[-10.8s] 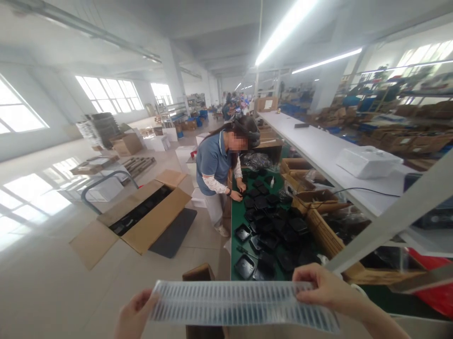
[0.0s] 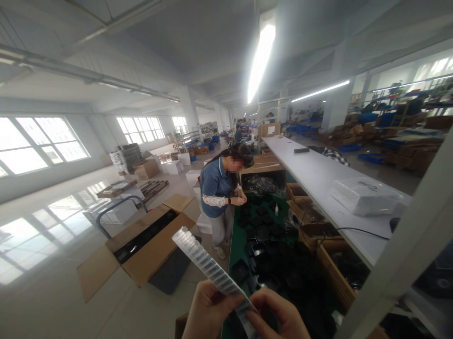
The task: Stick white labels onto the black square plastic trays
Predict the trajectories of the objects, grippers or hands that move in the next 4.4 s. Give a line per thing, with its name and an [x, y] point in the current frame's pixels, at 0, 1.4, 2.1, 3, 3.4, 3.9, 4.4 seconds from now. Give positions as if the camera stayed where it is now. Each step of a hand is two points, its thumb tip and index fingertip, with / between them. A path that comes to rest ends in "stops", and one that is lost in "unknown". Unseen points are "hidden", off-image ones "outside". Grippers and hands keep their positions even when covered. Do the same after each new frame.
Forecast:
white label backing strip: [216, 275] [209, 277] [207, 277] [210, 277] [206, 280] [202, 283] [195, 280]
left hand: [243, 295]/[239, 300] [235, 296]/[228, 296] [238, 304]/[231, 305] [240, 303]/[233, 301] [239, 306]/[230, 307] [243, 309]/[231, 312] [243, 309]/[231, 311]
right hand: [247, 309]/[249, 319] [240, 312]/[244, 329] [238, 312]/[242, 327] [238, 311]/[242, 327] [239, 313]/[243, 329] [240, 315]/[244, 332] [240, 319]/[247, 333]

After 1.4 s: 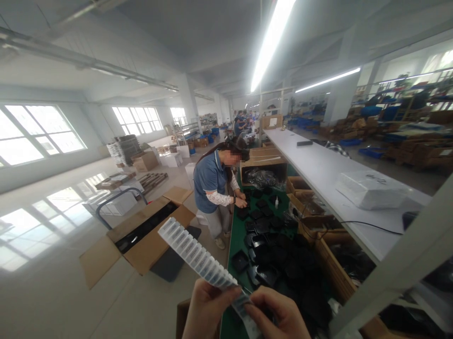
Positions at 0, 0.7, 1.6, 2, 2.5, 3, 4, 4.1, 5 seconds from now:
white label backing strip: [212, 270] [211, 270] [214, 270] [210, 273] [205, 276] [198, 273] [183, 269] [183, 267] [178, 267]
left hand: [240, 289]/[233, 288] [244, 298]/[236, 298] [247, 297]/[239, 295] [244, 299]/[234, 300] [249, 303]/[236, 305] [249, 302]/[236, 304] [252, 308]/[237, 309] [250, 306]/[235, 309] [251, 304]/[239, 309]
right hand: [245, 305]/[248, 320] [243, 305]/[247, 319] [243, 304]/[246, 319] [244, 305]/[247, 320] [246, 308]/[249, 323] [246, 312]/[251, 324] [247, 314]/[254, 327] [248, 314]/[254, 327] [252, 315]/[261, 329]

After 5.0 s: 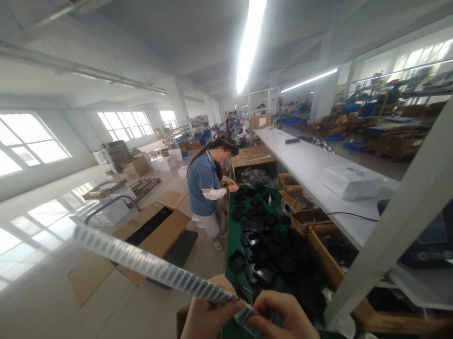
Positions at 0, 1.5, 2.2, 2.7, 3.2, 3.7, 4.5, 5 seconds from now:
white label backing strip: [168, 274] [211, 293] [210, 320] [215, 316] outside [196, 291] [203, 314] [201, 314]
small white label: hidden hidden hidden hidden [241, 300] [231, 301] stops
black square plastic tray: hidden hidden hidden [234, 301] [234, 301] [228, 292] [228, 294] [228, 296]
left hand: [242, 303]/[231, 310] [202, 268]/[206, 266] [215, 287]/[214, 301] [219, 305]/[216, 325] outside [219, 315]/[225, 318] [225, 327]/[229, 328] [227, 325]/[231, 323]

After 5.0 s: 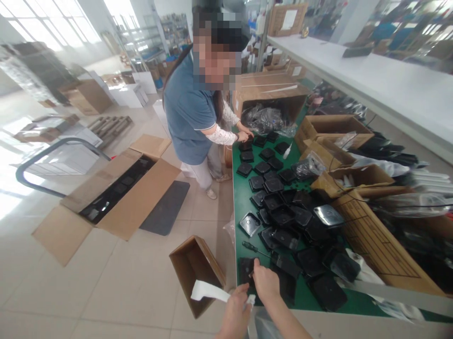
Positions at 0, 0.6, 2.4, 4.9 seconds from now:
white label backing strip: [214, 293] [261, 313] [215, 304] [274, 298]
black square plastic tray: [286, 285] [286, 285] [275, 298] [272, 290]
left hand: [250, 304]/[254, 299] [264, 299]/[263, 304] [270, 309]/[277, 307] [275, 304]/[276, 299]
right hand: [262, 270]/[256, 262] [272, 301]/[267, 300] [288, 295]/[282, 293] [317, 278]/[308, 276]

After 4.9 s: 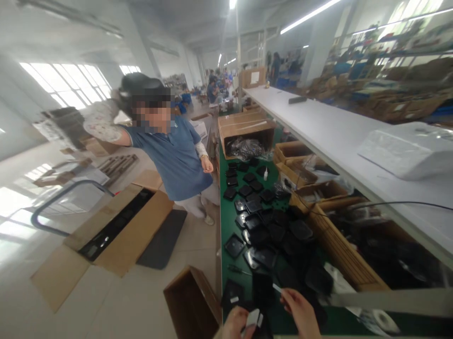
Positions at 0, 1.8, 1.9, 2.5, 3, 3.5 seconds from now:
white label backing strip: [251, 323] outside outside outside outside outside
small white label: [277, 287] [298, 320] [296, 320] [285, 323] stops
black square plastic tray: [263, 287] [281, 315] stops
left hand: [252, 330]/[253, 324] outside outside outside outside outside
right hand: [282, 294]/[280, 295] [303, 318]/[303, 325] [301, 318]/[301, 324] [292, 318]/[286, 314] [294, 310]/[286, 301] [296, 311]/[296, 316]

